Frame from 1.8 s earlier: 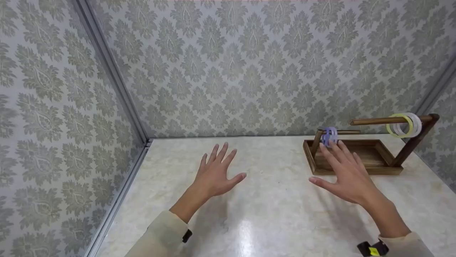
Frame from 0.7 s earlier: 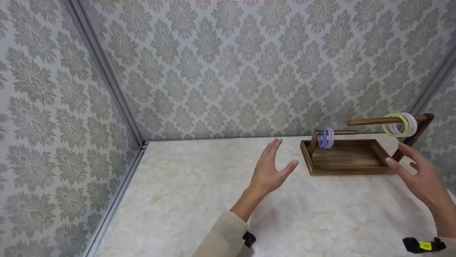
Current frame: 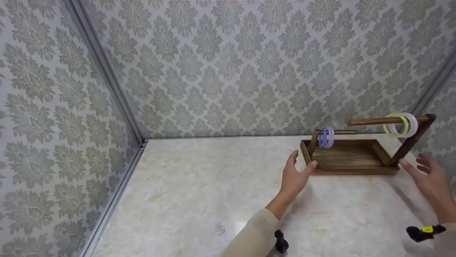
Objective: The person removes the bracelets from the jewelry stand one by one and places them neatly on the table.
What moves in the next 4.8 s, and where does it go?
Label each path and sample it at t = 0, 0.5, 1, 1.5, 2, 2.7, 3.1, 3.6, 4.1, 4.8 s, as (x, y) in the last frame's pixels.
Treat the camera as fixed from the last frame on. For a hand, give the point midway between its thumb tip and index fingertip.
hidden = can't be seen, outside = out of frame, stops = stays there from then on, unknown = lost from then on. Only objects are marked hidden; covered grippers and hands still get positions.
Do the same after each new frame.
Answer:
wooden jewelry stand: (355, 151) (355, 151) (355, 151) (354, 151) (354, 151) (354, 151) (353, 151) (332, 149) (304, 148) (272, 151)
pale lavender bracelet: (331, 138) (331, 138) (331, 138) (331, 138) (331, 138) (331, 138) (330, 137) (309, 135) (281, 133) (246, 138)
purple bracelet: (326, 138) (326, 138) (326, 138) (326, 138) (326, 138) (326, 138) (325, 137) (304, 135) (277, 134) (242, 138)
left hand: (301, 154) (309, 154) (311, 160) (309, 160) (306, 160) (305, 160) (304, 159) (285, 156) (258, 155) (226, 161)
right hand: (408, 157) (403, 159) (392, 157) (388, 159) (387, 159) (388, 159) (389, 158) (367, 157) (337, 156) (303, 159)

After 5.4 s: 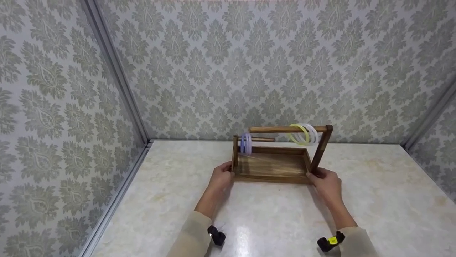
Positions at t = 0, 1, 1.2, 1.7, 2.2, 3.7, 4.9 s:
left hand: (228, 166) (228, 166) (228, 166) (229, 166) (229, 166) (225, 136) (236, 135)
right hand: (305, 169) (305, 169) (305, 169) (305, 169) (305, 169) (290, 172) (244, 143)

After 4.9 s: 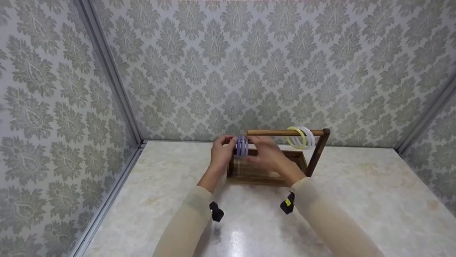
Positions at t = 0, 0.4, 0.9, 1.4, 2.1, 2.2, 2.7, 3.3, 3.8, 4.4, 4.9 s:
pale lavender bracelet: (246, 146) (246, 146) (248, 148) (248, 147) (256, 147) (258, 147) (270, 150) (273, 162) (263, 175) (247, 199) (246, 201)
right hand: (240, 145) (241, 145) (240, 145) (242, 146) (247, 145) (249, 145) (261, 148) (267, 159) (256, 172) (240, 194) (241, 199)

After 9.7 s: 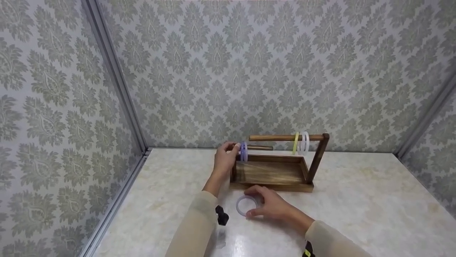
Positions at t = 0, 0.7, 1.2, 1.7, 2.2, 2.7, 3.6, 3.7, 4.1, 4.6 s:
right hand: (242, 201) (242, 199) (248, 193) (245, 178) (243, 164) (242, 157) (239, 148) stops

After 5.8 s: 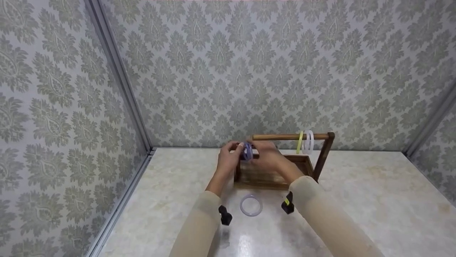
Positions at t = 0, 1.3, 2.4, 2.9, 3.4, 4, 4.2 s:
purple bracelet: (250, 151) (250, 152) (250, 152) (253, 152) (260, 152) (269, 153) (272, 153)
right hand: (243, 149) (243, 151) (243, 152) (245, 153) (251, 149) (261, 148) (263, 148)

